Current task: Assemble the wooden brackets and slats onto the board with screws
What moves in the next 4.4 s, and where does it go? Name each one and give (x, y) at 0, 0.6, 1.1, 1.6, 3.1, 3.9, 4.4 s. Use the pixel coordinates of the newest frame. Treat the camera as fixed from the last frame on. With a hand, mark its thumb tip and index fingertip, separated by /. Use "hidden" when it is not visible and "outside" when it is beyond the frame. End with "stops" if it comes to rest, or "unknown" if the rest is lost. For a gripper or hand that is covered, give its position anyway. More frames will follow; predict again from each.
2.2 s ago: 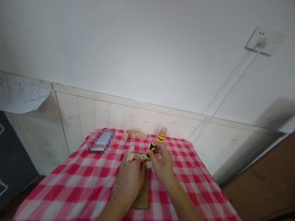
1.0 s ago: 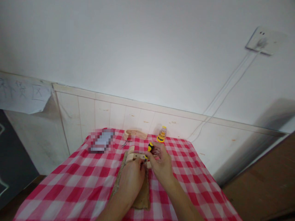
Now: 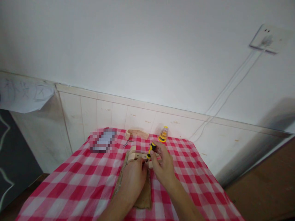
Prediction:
yellow and black screwdriver: (151, 151) (151, 151) (152, 151) (158, 149) (166, 160) (164, 165) (163, 166)
left hand: (143, 163)/(145, 165) (143, 162)/(145, 165) (143, 162)/(145, 165) (139, 160)/(143, 162) (131, 166)/(131, 160) (130, 166)/(129, 160) (130, 166)/(127, 165)
right hand: (152, 151)/(151, 141) (152, 150)/(151, 141) (151, 150)/(152, 142) (159, 148)/(162, 140) (163, 150)/(161, 149) (160, 153)/(158, 150) (159, 155)/(157, 151)

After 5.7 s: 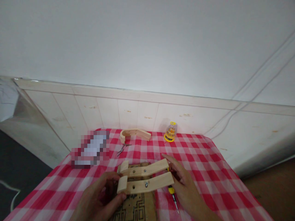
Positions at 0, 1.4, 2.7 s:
yellow and black screwdriver: (171, 187) (171, 184) outside
curved wooden bracket: (145, 184) (155, 209) (155, 209)
left hand: (123, 191)/(122, 185) (117, 148)/(118, 151) (146, 217)/(139, 205)
right hand: (165, 171)/(162, 156) (165, 167)/(162, 158) (148, 219)/outside

